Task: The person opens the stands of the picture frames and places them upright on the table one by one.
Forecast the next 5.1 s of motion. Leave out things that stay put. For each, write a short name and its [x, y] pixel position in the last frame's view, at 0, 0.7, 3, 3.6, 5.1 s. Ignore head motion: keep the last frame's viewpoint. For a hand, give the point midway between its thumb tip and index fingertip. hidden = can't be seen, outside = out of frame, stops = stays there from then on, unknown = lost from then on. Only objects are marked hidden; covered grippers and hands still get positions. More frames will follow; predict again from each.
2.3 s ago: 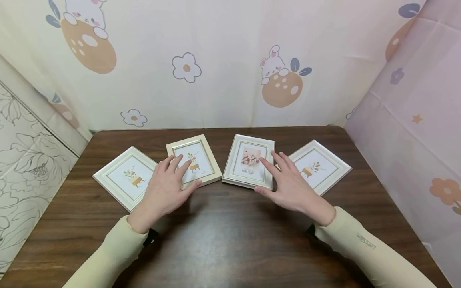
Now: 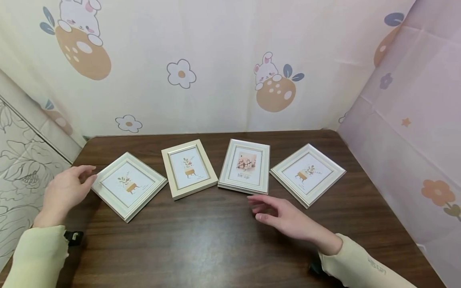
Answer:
white picture frame with plant print: [128, 186] [128, 186] hidden [124, 177] [130, 166]
right hand: [259, 208] [253, 229] [268, 205] [269, 203] [272, 202]

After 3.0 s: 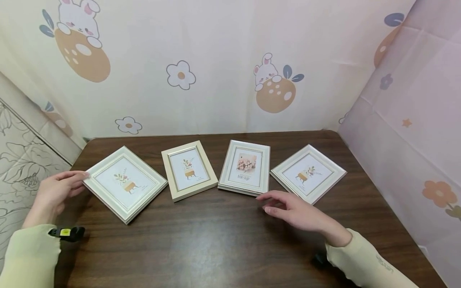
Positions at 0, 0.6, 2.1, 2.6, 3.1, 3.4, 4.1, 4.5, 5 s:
white picture frame with plant print: hidden [123, 178] [129, 167] [146, 168] [165, 172] [176, 175] [189, 182] stops
right hand: [268, 206] [269, 204] [272, 203] [274, 199] [282, 183] [287, 178] [285, 180] [283, 182] [278, 183]

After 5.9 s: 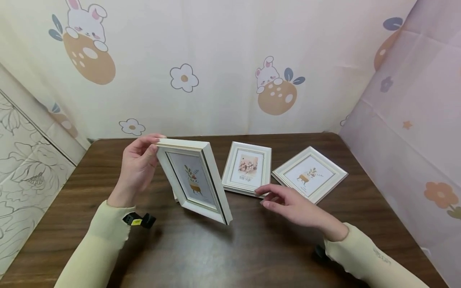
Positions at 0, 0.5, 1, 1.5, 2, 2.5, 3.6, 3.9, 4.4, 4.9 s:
white picture frame with plant print: [192, 180] [193, 184] [192, 192] [191, 199] [190, 201] [192, 195] [194, 193] [192, 194] [190, 196] [188, 200]
left hand: [164, 144] [166, 143] [167, 142] [170, 142] [176, 142] [176, 137] [177, 136] [176, 136] [175, 137] [176, 141]
right hand: [267, 200] [258, 209] [248, 206] [238, 201] [222, 197] [211, 197] [211, 196] [212, 196] [214, 196] [218, 197]

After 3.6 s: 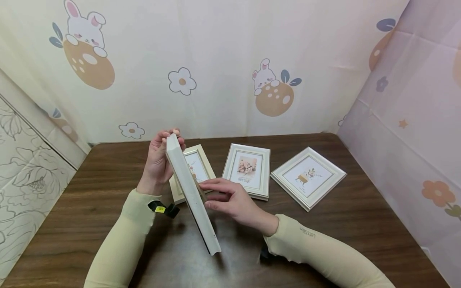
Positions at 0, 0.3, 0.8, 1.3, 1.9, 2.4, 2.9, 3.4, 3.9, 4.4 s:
white picture frame with plant print: [192, 194] [190, 195] [188, 197] [186, 201] [185, 204] [182, 203] [176, 201] [166, 200] [155, 188] [134, 168]
left hand: [174, 138] [173, 138] [172, 139] [174, 143] [174, 146] [171, 146] [162, 149] [143, 157] [124, 155] [102, 140]
right hand: [209, 197] [210, 197] [212, 197] [215, 198] [214, 198] [220, 196] [243, 195] [258, 194] [270, 180] [272, 178]

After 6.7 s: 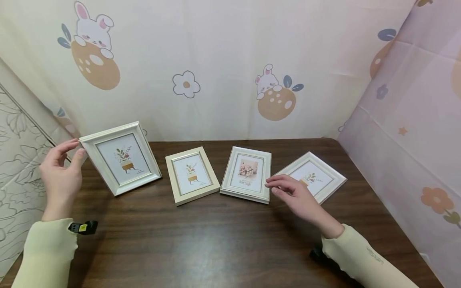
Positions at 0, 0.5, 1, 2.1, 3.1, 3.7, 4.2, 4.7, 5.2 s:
beige picture frame with plant print: [192, 174] [192, 174] [192, 174] [192, 175] [194, 184] stops
left hand: [83, 144] [112, 152] [161, 157] [184, 160] [185, 164] [186, 162] [184, 158] [183, 154] [182, 152]
right hand: [277, 189] [283, 182] [289, 177] [284, 181] [276, 195] [275, 194] [274, 198] [273, 205] [271, 215]

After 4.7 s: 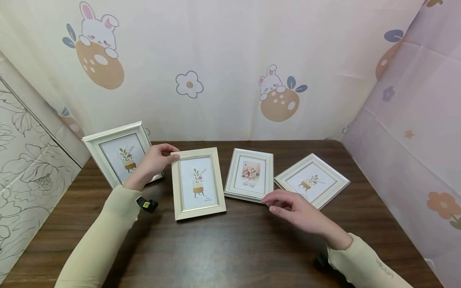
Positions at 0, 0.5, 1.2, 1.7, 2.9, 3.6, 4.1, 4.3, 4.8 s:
beige picture frame with plant print: [197, 182] [197, 182] [198, 184] [198, 184] [207, 172] [213, 184] [213, 197] [211, 201] [207, 208]
right hand: [274, 207] [272, 217] [271, 218] [275, 211] [281, 185] [265, 186] [250, 193] [243, 196] [229, 206]

